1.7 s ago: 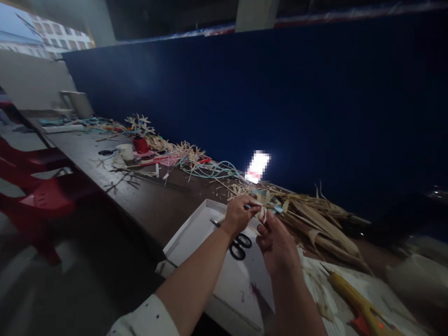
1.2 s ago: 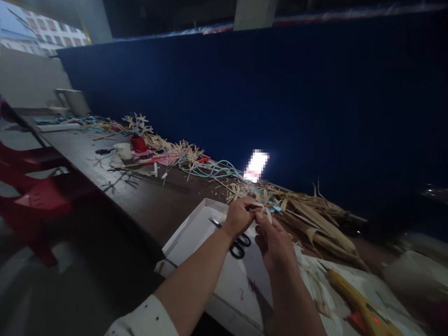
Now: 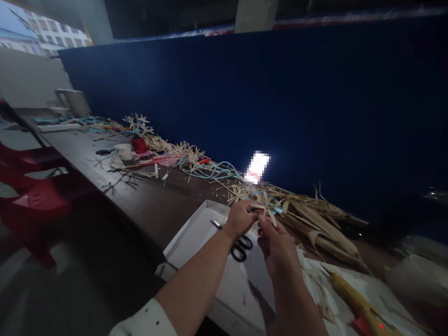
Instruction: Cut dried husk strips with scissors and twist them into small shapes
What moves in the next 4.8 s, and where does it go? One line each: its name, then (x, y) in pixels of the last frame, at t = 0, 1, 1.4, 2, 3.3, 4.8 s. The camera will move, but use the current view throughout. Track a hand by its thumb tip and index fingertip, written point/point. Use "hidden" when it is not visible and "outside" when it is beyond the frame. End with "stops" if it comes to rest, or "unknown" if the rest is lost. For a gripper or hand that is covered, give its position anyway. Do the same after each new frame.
pale husk flower with long petals: (267, 213) (261, 202) stops
left hand: (264, 213)/(266, 210) (257, 205)/(260, 203) (259, 207)/(260, 205) (261, 210)/(264, 207) (257, 204)/(258, 203) (258, 206)/(260, 203)
right hand: (260, 216)/(261, 217) (261, 219)/(266, 213) (282, 211)/(272, 213) (265, 217)/(266, 219) (264, 218)/(267, 220) (264, 218)/(271, 219)

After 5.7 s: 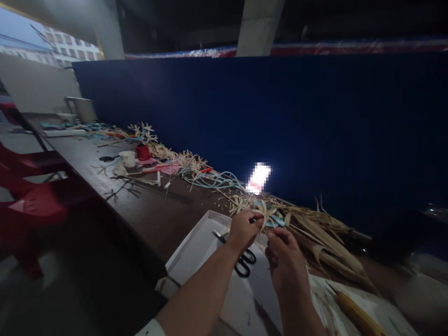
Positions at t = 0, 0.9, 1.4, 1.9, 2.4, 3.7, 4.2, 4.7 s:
right hand: (269, 231)/(275, 232) (269, 232)/(275, 232) (269, 232)/(275, 232) (269, 229)/(269, 225) (268, 229)/(267, 225) (269, 229)/(271, 234) (270, 227)/(268, 233) (267, 230)/(268, 231)

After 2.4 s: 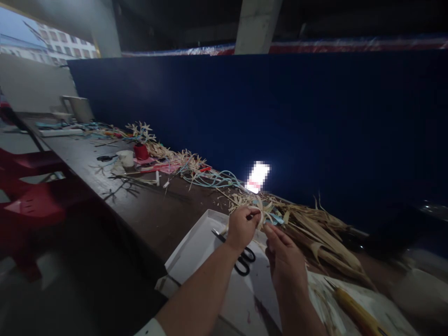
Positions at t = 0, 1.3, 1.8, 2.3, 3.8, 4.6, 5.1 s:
pale husk flower with long petals: (264, 214) (265, 214) (264, 215) (266, 216) (267, 221) (272, 222) (271, 224)
left hand: (259, 214)/(262, 212) (259, 215)/(262, 213) (259, 215)/(261, 213) (260, 216)/(262, 214) (272, 222)/(266, 223) (278, 225)/(268, 224) (270, 226)/(269, 226)
right hand: (267, 227)/(266, 224) (268, 227)/(270, 232) (269, 225)/(267, 231) (266, 228)/(267, 229) (264, 226)/(265, 221) (269, 227)/(265, 230) (267, 229)/(265, 227)

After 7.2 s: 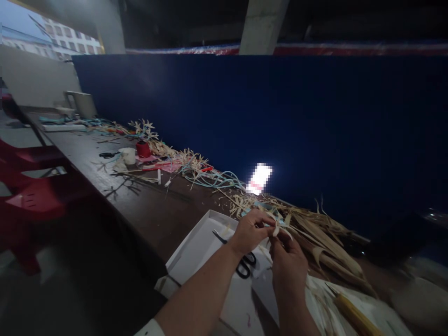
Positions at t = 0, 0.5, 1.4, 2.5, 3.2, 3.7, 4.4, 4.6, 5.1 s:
pale husk flower with long petals: (277, 227) (277, 227) (281, 227) (247, 199) (254, 204) (236, 169) (193, 171) (193, 172) (196, 171)
left hand: (275, 229)/(275, 225) (276, 228)/(275, 226) (279, 227)/(276, 225) (249, 205)/(247, 203) (251, 206)/(250, 205) (240, 175)/(237, 175) (192, 176)/(189, 177) (192, 179)/(190, 180) (197, 181)/(198, 181)
right hand: (272, 232)/(273, 229) (271, 230)/(270, 230) (271, 230)/(271, 230) (300, 206)/(309, 204) (263, 212)/(264, 211) (260, 213)/(260, 210) (258, 211)/(257, 209) stops

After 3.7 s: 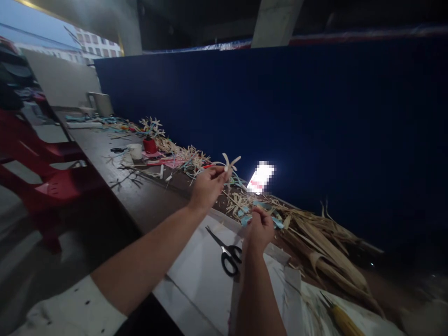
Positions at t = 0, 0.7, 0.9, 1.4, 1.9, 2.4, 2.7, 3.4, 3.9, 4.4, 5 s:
pale husk flower with long petals: (229, 165) (193, 167) (194, 169) (198, 167) hidden hidden hidden hidden hidden hidden hidden
pale husk flower with curled petals: hidden hidden hidden hidden hidden hidden hidden (198, 162) (248, 201) (247, 199) (252, 208)
left hand: (232, 171)/(230, 171) (192, 173)/(190, 173) (192, 175)/(191, 176) (197, 177)/(198, 177) (195, 178)/(195, 179) (194, 183)/(193, 182) (193, 183)/(192, 185) (202, 167)/(202, 170) (247, 198)/(244, 197) (249, 206)/(248, 204) (252, 210)/(250, 210)
right hand: (256, 212)/(256, 209) (253, 210)/(253, 207) (252, 210)/(252, 207) (252, 209)/(252, 207) (251, 210)/(251, 207) (250, 210)/(250, 208) (248, 210)/(248, 208) (247, 210)/(246, 207) (253, 211)/(252, 209) (251, 205)/(252, 201) (254, 209)/(255, 206)

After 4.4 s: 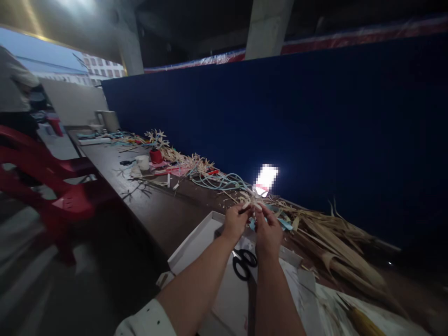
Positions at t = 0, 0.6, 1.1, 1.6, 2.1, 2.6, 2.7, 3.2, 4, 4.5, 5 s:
pale husk flower with curled petals: (253, 203) (259, 211) (261, 214) (263, 215) (265, 216) (262, 218) (262, 218) stops
left hand: (256, 209)/(255, 207) (259, 212)/(257, 213) (259, 215)/(260, 212) (259, 216)/(262, 213) (259, 218)/(262, 215) (258, 218)/(262, 214) stops
right hand: (258, 208)/(258, 204) (261, 211)/(262, 208) (264, 213)/(266, 209) (266, 212)/(267, 210) (265, 213)/(266, 211) (263, 213)/(265, 211) (263, 213)/(265, 211) (263, 213)/(264, 210) stops

